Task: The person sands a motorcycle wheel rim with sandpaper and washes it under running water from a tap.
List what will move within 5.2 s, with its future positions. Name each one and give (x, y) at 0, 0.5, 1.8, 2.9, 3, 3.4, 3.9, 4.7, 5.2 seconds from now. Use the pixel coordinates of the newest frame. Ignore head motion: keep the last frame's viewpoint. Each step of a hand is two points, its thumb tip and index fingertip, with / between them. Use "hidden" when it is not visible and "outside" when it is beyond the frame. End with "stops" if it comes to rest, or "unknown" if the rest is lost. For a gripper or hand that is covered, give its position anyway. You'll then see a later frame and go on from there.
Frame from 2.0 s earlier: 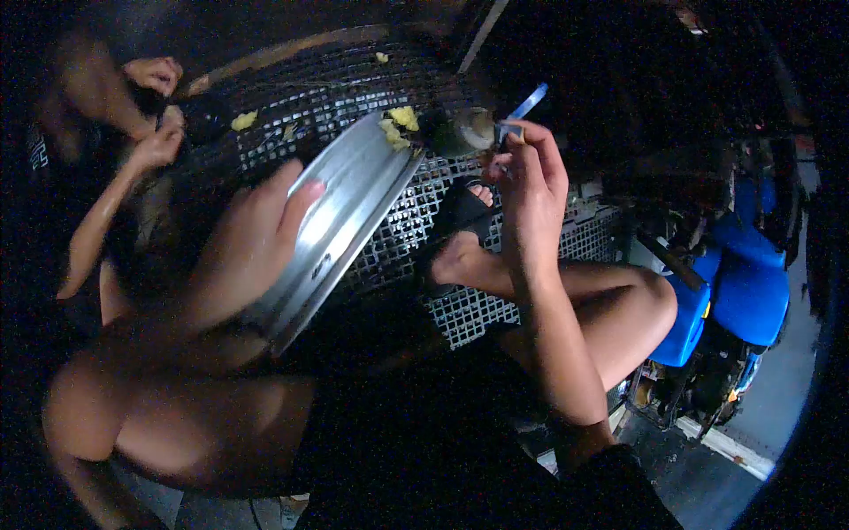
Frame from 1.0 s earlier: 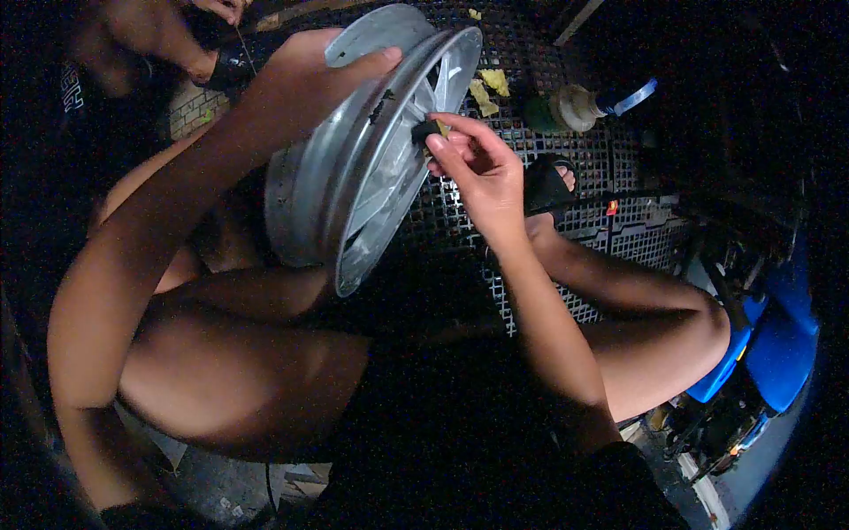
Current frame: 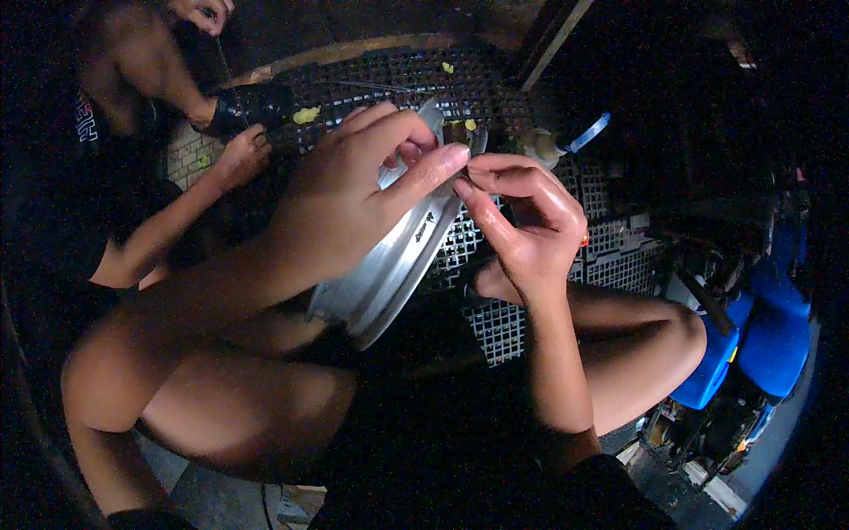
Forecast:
silver motorcycle wheel rim: (398, 245) (393, 264) (381, 212) (370, 194) (363, 193) (359, 191) (356, 191) (368, 187) (372, 187)
small piece of sandpaper: (459, 148) (485, 170) (457, 191) (403, 163) (387, 177) (399, 155) (382, 166) (411, 156) (411, 140)
left hand: (451, 166)/(424, 147) (452, 153)/(466, 135) (386, 180)/(359, 121) (377, 129)/(345, 108) (366, 123)/(337, 107) (340, 115)/(322, 111) (327, 110)/(314, 115) (357, 103)/(320, 105) (370, 107)/(323, 100)
right hand: (464, 189)/(480, 182) (494, 183)/(500, 159) (451, 199)/(460, 189) (395, 172)/(408, 184) (388, 181)/(403, 195) (393, 162)/(405, 181) (382, 164)/(402, 187) (406, 161)/(411, 152) (413, 158)/(413, 130)

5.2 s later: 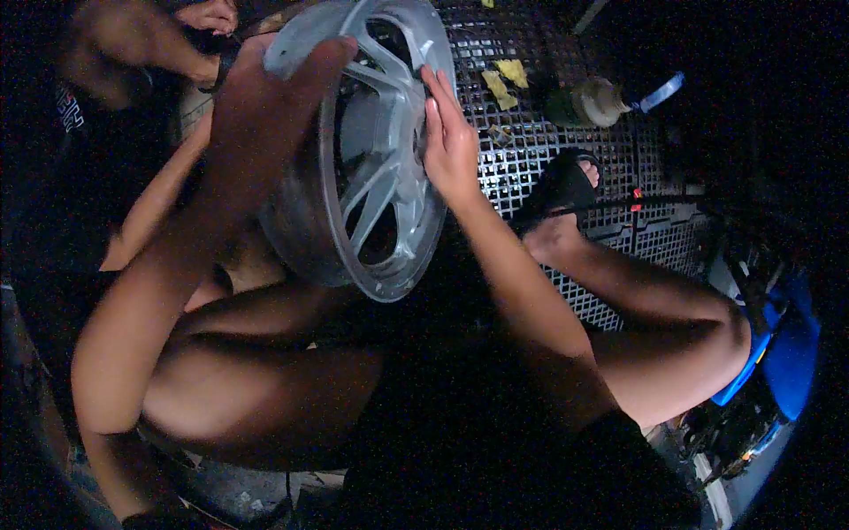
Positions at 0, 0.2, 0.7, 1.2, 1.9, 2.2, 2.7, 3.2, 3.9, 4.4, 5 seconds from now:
silver motorcycle wheel rim: (363, 151) (359, 148) (361, 141) (362, 141) (357, 141) (357, 136) (356, 138) (363, 143) (368, 105) (352, 106) (377, 74)
small piece of sandpaper: (424, 82) (416, 87) (406, 83) (394, 78) (389, 80) (393, 79) (427, 48) (418, 59) (462, 16) (468, 58) (455, 33)
left hand: (349, 45)/(296, 46) (317, 38)/(275, 51) (299, 40)/(290, 56) (300, 44)/(289, 62) (295, 55)/(284, 55) (300, 41)/(279, 63) (364, 48)/(315, 37) (388, 59)/(334, 34) (434, 6)/outside (428, 4)/outside (417, 6)/outside
right hand: (428, 104)/(427, 70) (417, 106)/(413, 66) (415, 99)/(404, 65) (412, 104)/(400, 74) (401, 107)/(387, 79) (404, 96)/(385, 72) (430, 53)/(418, 41) (417, 64)/(449, 58) (448, 4)/(479, 17) (449, 64)/(481, 61) (456, 47)/(454, 19)

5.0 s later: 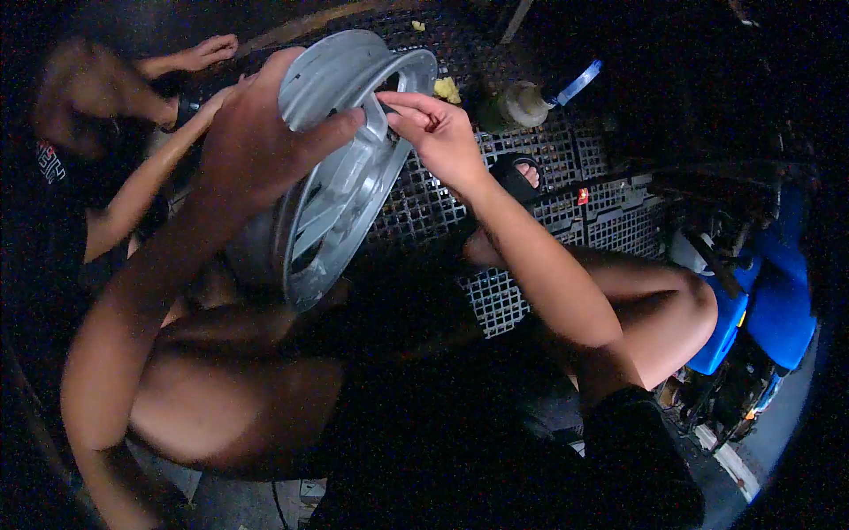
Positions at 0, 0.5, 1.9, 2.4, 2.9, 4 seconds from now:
small piece of sandpaper: (389, 109) (381, 126) (400, 113) (417, 91) (379, 130) (375, 119)
left hand: (352, 118)/(325, 65) (333, 115)/(299, 60) (366, 155)/(331, 67) (361, 119)/(322, 60) (367, 144)/(327, 75) (337, 90)/(306, 57)
right hand: (390, 122)/(387, 95) (393, 140)/(376, 116) (403, 123)/(394, 105) (436, 111)/(423, 83) (388, 146)/(372, 124) (368, 134)/(371, 112)

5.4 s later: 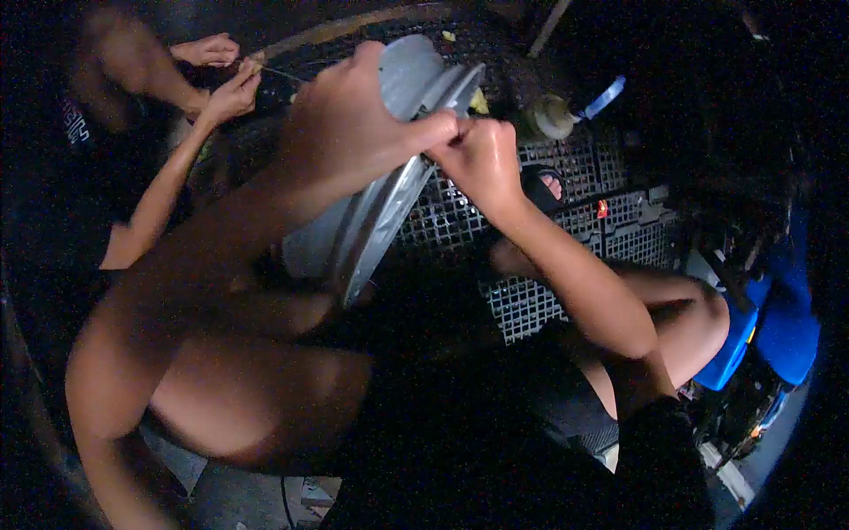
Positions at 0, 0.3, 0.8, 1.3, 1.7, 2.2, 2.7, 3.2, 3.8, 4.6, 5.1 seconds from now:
silver motorcycle wheel rim: (375, 185) (372, 192) (390, 197) (375, 180) (431, 206) (455, 205) (431, 199) (411, 188) (418, 193) (419, 190) (408, 199)
small piece of sandpaper: (435, 152) (448, 164) (470, 183) (448, 162) (458, 217) (454, 211) (451, 209) (473, 175) (456, 179) (480, 173) (469, 184)
left hand: (424, 107)/(383, 54) (446, 108)/(388, 51) (454, 144)/(416, 72) (357, 157)/(336, 127) (422, 195)/(393, 180) (467, 180)/(422, 178) (415, 174)/(377, 169) (393, 155)/(356, 159) (422, 164)/(389, 166) (432, 160)/(390, 160) (432, 153)/(402, 172)
right hand: (420, 133)/(444, 143) (419, 122)/(451, 127) (456, 157)/(475, 182) (436, 169)/(442, 164) (442, 198)/(454, 221) (449, 186)/(461, 214) (443, 187)/(455, 216) (477, 163)/(475, 184) (459, 170)/(459, 164) (471, 165)/(476, 155) (461, 182)/(452, 178)

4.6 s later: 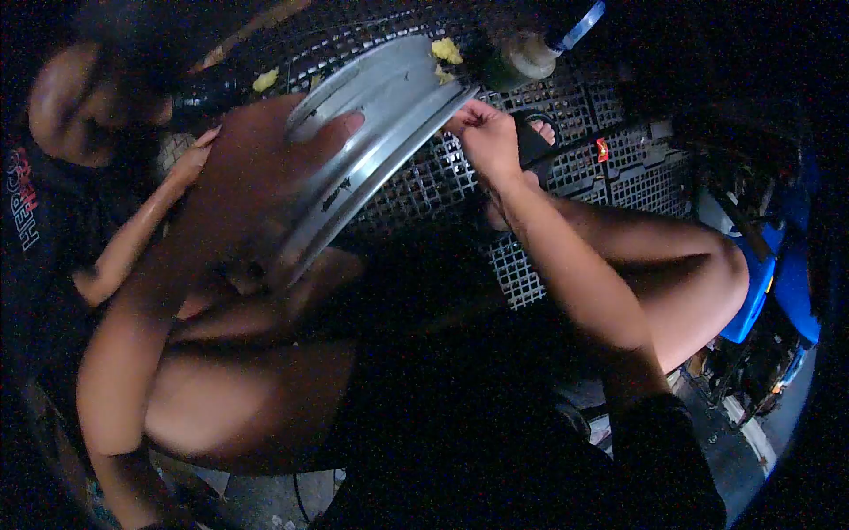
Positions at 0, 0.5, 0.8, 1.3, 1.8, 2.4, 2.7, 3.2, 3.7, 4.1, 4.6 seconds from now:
silver motorcycle wheel rim: (358, 156) (341, 168) (346, 170) (368, 153) (374, 155) (368, 151) (354, 138) (371, 157) (381, 146) stops
small piece of sandpaper: (450, 127) (440, 141) (433, 149) (423, 164) (430, 153) (422, 144) (417, 138) (408, 128) (407, 126) (419, 124) (419, 137)
left hand: (360, 120)/(327, 130) (354, 113)/(337, 141) (354, 124)/(331, 136) (363, 122)/(330, 134) (360, 121)/(332, 132) (357, 122)/(336, 125) (323, 187)/(306, 180) (323, 154)/(319, 148) (332, 105)/(323, 130) (342, 102)/(324, 124) (313, 111)/(306, 140)
right hand: (438, 120)/(444, 109) (428, 140)/(418, 137) (439, 128)/(432, 114) (422, 151)/(414, 135) (423, 141)/(408, 136) (435, 112)/(425, 118) (438, 99)/(425, 84) (440, 161)/(412, 129) (442, 160)/(415, 128) (454, 154)/(426, 123) (462, 165)/(431, 138)

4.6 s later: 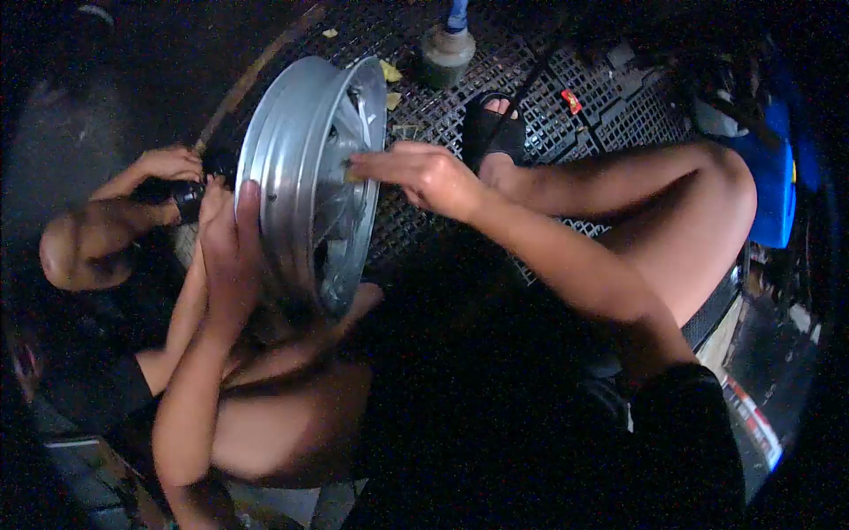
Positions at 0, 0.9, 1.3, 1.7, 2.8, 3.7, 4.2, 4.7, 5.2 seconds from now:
silver motorcycle wheel rim: (314, 188) (328, 177) (334, 176) (312, 160) (320, 204) (318, 200) (312, 207) (299, 176) (297, 184)
small piece of sandpaper: (352, 171) (355, 150) (390, 135) (396, 113) (335, 185) (338, 186) (337, 185) (341, 157) (338, 153)
left hand: (247, 190)/(259, 211) (237, 166)/(240, 196) (283, 119)/(287, 138) (233, 182)/(252, 181) (287, 177)/(265, 184) (292, 160)/(274, 168) (279, 171)/(264, 173) (270, 136)/(250, 146) (273, 125)/(261, 132)
right hand: (405, 178)/(359, 168) (393, 170)/(357, 151) (415, 149)/(395, 131) (393, 118)/(397, 108) (341, 196)/(334, 185) (367, 201)/(335, 185) (372, 206)/(339, 193) (370, 174)/(337, 158) (372, 175)/(346, 157)

